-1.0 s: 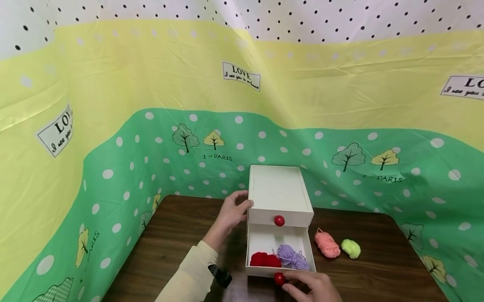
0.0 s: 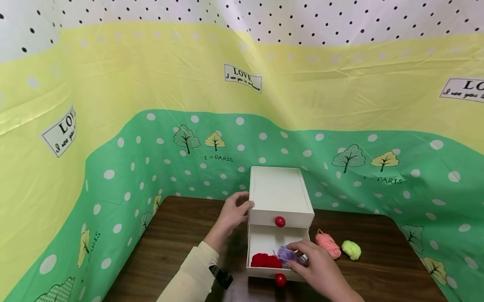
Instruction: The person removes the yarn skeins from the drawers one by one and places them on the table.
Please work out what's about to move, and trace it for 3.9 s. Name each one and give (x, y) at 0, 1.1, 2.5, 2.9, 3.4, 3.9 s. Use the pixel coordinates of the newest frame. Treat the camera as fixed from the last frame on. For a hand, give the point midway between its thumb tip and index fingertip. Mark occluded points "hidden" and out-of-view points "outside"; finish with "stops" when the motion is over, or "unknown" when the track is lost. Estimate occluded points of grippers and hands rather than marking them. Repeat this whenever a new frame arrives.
purple yarn skein: (288, 256) (285, 257) (318, 249) (328, 251) (326, 259) (323, 264)
right hand: (294, 259) (290, 260) (318, 240) (330, 241) (329, 253) (328, 261)

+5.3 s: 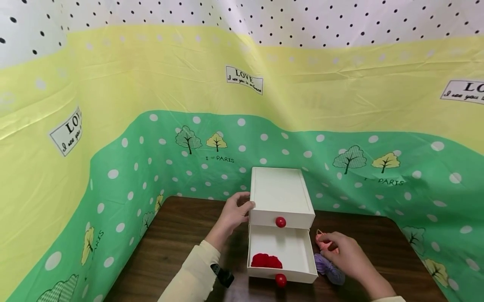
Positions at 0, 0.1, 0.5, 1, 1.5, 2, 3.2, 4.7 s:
red yarn skein: (266, 262) (266, 262) (266, 262) (266, 262) (266, 262) (264, 262) (273, 258) (331, 250)
right hand: (327, 249) (326, 246) (314, 243) (290, 250) (278, 256) (273, 265) (283, 257) (342, 249)

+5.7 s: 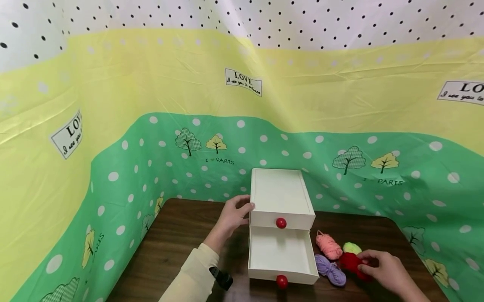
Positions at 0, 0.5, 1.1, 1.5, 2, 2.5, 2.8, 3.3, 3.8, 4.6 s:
right hand: (365, 265) (365, 271) (366, 271) (364, 265) (353, 258) (341, 255) (333, 259) (321, 266) (309, 277) (296, 291)

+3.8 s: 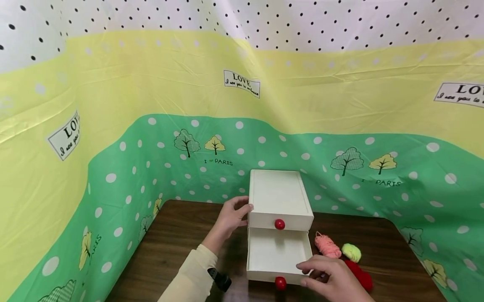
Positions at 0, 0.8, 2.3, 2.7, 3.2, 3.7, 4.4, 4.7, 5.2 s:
white drawer with red knob: (281, 259) (280, 260) (280, 256) (281, 254) (280, 248) (279, 243) (278, 237) stops
right hand: (307, 278) (294, 292) (286, 282) (288, 276) (286, 263) (286, 253) (285, 244) stops

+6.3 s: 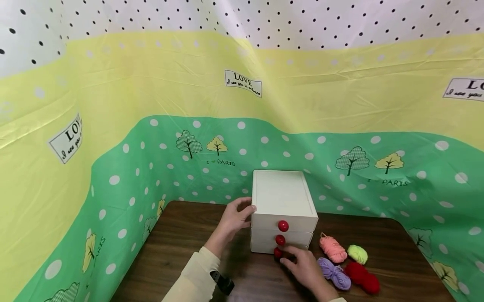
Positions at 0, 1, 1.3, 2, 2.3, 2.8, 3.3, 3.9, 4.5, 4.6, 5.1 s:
hot pink yarn skein: hidden (297, 267) (297, 267) (297, 267) (297, 267) (297, 267) (297, 267) (297, 267) (295, 271) (294, 271) (287, 270)
white drawer with red knob: (278, 249) (280, 253) (280, 256) (281, 263) (281, 266) (281, 269) stops
right hand: (287, 257) (286, 263) (287, 268) (287, 282) (287, 287) (289, 295) (291, 297) (300, 275) stops

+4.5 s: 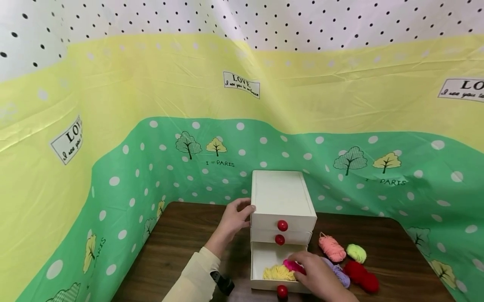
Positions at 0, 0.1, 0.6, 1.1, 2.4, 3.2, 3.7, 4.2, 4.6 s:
hot pink yarn skein: (293, 267) (292, 266) (285, 266) (281, 265) (298, 268) (323, 276) (325, 284) (328, 288) (328, 289)
right hand: (299, 272) (299, 273) (298, 275) (293, 273) (307, 263) (330, 269) (332, 278) (335, 283) (334, 289)

